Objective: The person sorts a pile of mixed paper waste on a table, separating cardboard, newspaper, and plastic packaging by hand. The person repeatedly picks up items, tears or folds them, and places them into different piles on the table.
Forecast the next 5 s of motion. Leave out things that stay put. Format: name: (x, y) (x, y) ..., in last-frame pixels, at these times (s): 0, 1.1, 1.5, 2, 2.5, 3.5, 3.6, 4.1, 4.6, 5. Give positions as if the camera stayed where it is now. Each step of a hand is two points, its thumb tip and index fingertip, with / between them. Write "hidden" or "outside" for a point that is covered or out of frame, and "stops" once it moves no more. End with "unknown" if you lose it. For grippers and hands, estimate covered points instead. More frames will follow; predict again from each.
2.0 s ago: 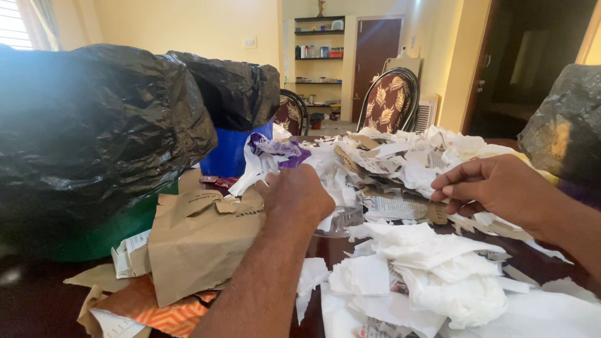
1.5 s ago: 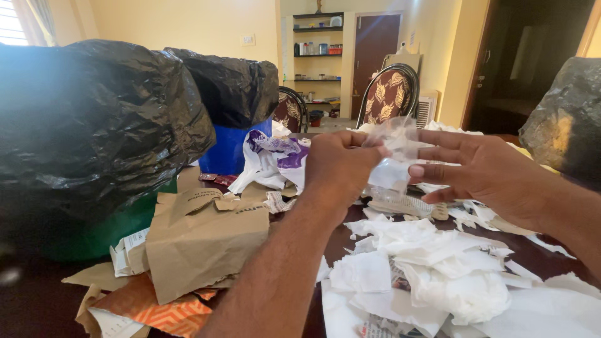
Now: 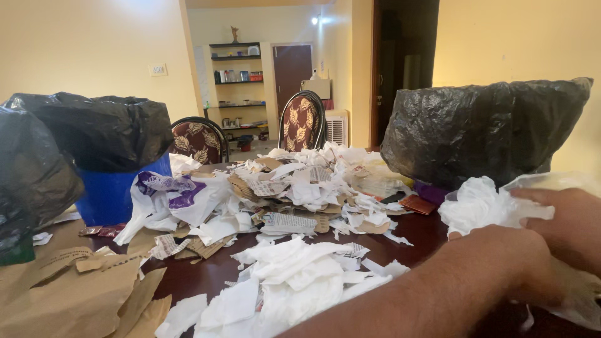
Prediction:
white tissue scrap: hidden hidden (288, 204) (268, 198) (270, 184) (253, 252) stops
printed white paper strip: (286, 223) (286, 223) (286, 223) (286, 223) (286, 223) (286, 223) (286, 223) (290, 226) (294, 228) (308, 222)
left hand: (548, 301)/(524, 281) (303, 167)/(297, 166) (238, 205)/(236, 203) (239, 205)/(239, 205) (240, 196)/(241, 194) (255, 225)/(252, 227) (257, 219)/(253, 219) (278, 238)/(270, 227) (260, 222)/(264, 220) (279, 248)/(279, 242)
right hand: (518, 227)/(516, 196) (372, 169)/(371, 158) (301, 224)/(292, 206) (292, 206)/(300, 193) (296, 183)/(301, 178) (348, 175)/(352, 178) (355, 193)/(359, 185) (349, 218)/(352, 210) (355, 188)/(358, 184) (332, 220)/(340, 203)

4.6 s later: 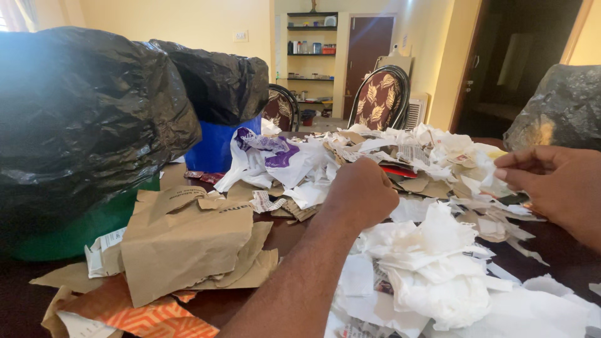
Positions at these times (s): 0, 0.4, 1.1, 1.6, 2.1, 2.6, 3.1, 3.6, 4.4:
printed white paper strip: (406, 209) (414, 206) (417, 176) (381, 217) (370, 225) hidden hidden hidden hidden
left hand: (388, 195)/(388, 194) (407, 228)/(403, 221) (399, 170)/(386, 173) (406, 215)/(389, 220) (403, 214)/(397, 210) (382, 259)/(398, 248) (384, 201)/(385, 194) (372, 173)/(379, 168) (377, 181)/(377, 175)
right hand: (499, 176)/(500, 173) (458, 210)/(466, 191) (467, 190)/(471, 177) (447, 215)/(429, 207) (447, 215)/(424, 220) (443, 284)/(413, 262) (477, 181)/(471, 171) (456, 187)/(459, 184) (443, 204)/(443, 200)

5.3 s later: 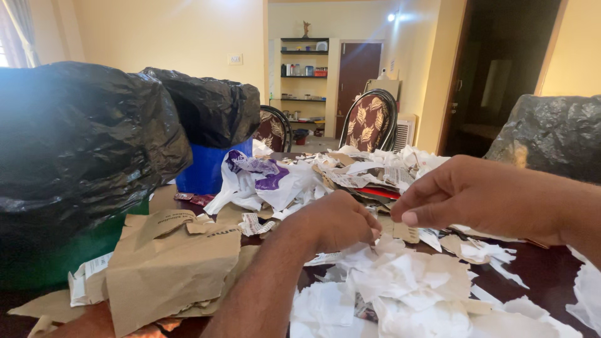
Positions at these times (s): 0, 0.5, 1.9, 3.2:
torn newspaper piece: hidden (364, 178) (370, 155) (396, 271)
left hand: (372, 240)/(377, 235) (346, 194)/(338, 174) (333, 176)/(329, 163) (366, 232)/(348, 233)
right hand: (401, 219)/(402, 217) (372, 207)/(368, 170) (378, 151)/(379, 153) (415, 211)/(413, 217)

